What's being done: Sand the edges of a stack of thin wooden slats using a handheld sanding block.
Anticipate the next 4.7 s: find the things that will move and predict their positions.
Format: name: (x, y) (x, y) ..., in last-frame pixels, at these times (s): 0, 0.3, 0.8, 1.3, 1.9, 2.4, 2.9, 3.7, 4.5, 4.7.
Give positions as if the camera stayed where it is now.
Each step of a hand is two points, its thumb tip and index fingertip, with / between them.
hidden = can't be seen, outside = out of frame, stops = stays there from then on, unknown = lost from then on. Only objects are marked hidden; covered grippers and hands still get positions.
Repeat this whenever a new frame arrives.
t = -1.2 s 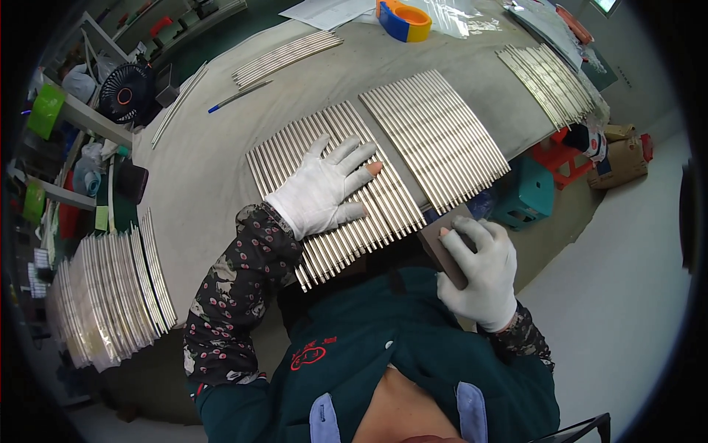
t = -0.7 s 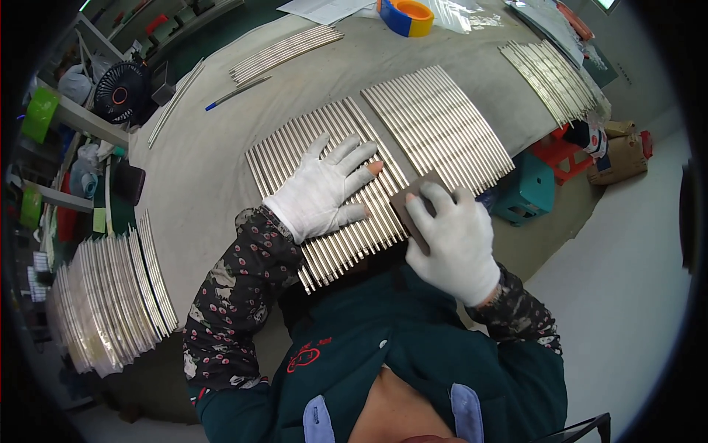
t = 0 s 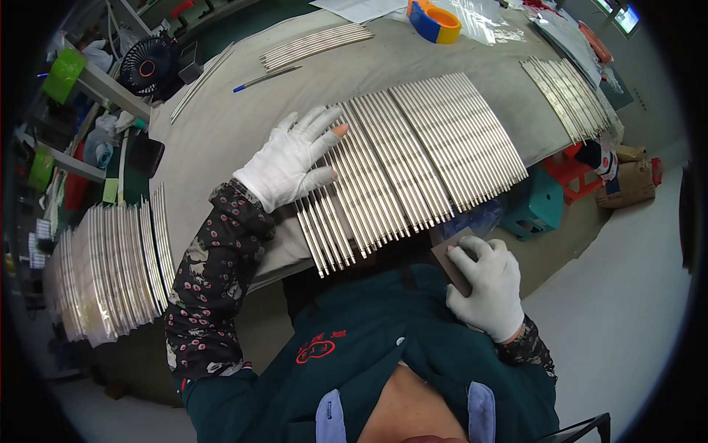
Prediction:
brown sanding block: (456, 260) (447, 261) (446, 264) (443, 262) (509, 154) (529, 105) stops
batch of thin shiny slats: (365, 177) (366, 178) (356, 179) (361, 177) (354, 171) (346, 179) (328, 190) (333, 178) (343, 198) (347, 208)
batch of thin shiny slats: (461, 138) (461, 138) (461, 138) (461, 138) (461, 138) (461, 138) (448, 128) (467, 131) stops
left hand: (337, 179)/(346, 129) (345, 183)/(356, 136) (340, 186)/(351, 139) (344, 183)/(350, 138) (381, 285)/(403, 231) (348, 298)/(361, 248) (324, 307)/(324, 252) (319, 272)/(316, 207) (309, 153)/(292, 126) (312, 165)/(295, 137)
right hand: (457, 286)/(455, 252) (450, 288)/(447, 254) (448, 292)/(445, 257) (444, 290)/(441, 256) (510, 179)/(512, 140) (493, 133)/(502, 102) (372, 230)/(351, 170) (362, 252)/(343, 186) (326, 158)/(331, 116) (329, 170)/(332, 127)

